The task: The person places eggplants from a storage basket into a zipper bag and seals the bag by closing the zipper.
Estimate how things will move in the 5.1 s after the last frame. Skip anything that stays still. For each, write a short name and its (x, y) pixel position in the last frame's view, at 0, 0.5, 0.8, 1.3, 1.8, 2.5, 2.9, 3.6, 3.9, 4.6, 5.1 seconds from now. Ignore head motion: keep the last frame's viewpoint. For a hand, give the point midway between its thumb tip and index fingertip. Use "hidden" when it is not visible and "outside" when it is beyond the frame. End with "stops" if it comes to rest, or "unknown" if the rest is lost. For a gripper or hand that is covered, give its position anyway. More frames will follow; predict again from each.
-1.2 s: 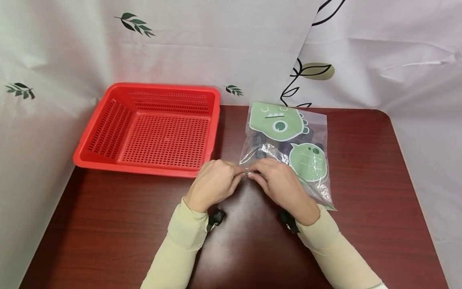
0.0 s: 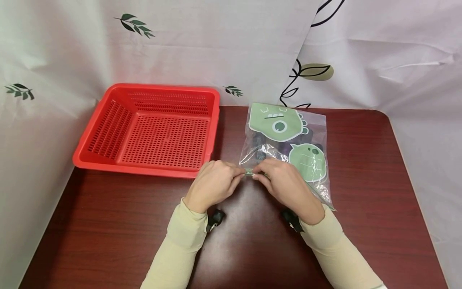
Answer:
right hand: (251, 176) (252, 177) (253, 176) (254, 177) (255, 177) (257, 177) (258, 177) (261, 177) (263, 176) (265, 177) (269, 176)

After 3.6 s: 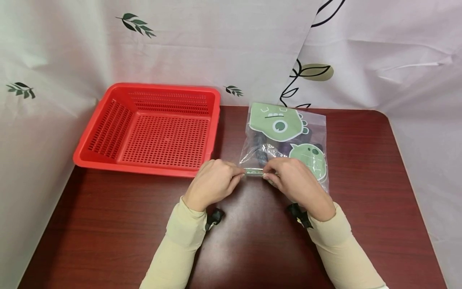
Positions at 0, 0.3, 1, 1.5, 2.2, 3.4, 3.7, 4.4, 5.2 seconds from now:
right hand: (262, 176) (263, 176) (266, 176) (269, 176) (272, 175) (277, 176) (278, 176) (280, 177) (282, 176)

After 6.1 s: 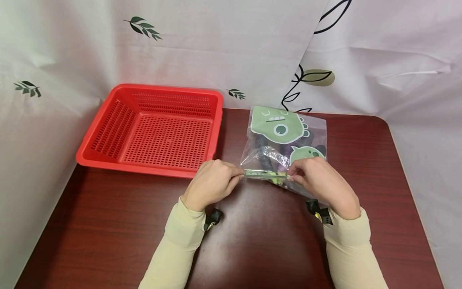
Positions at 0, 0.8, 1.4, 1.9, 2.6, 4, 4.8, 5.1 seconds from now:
right hand: (288, 181) (292, 181) (297, 182) (299, 183) (306, 184) (315, 184) (324, 184) (327, 185)

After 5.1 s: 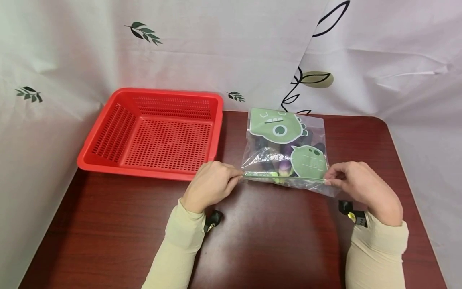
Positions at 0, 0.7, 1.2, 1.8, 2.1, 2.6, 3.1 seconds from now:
left hand: (240, 177) (240, 177) (240, 177) (239, 177) (240, 177) (239, 181) (237, 193)
right hand: (327, 185) (331, 185) (334, 185) stops

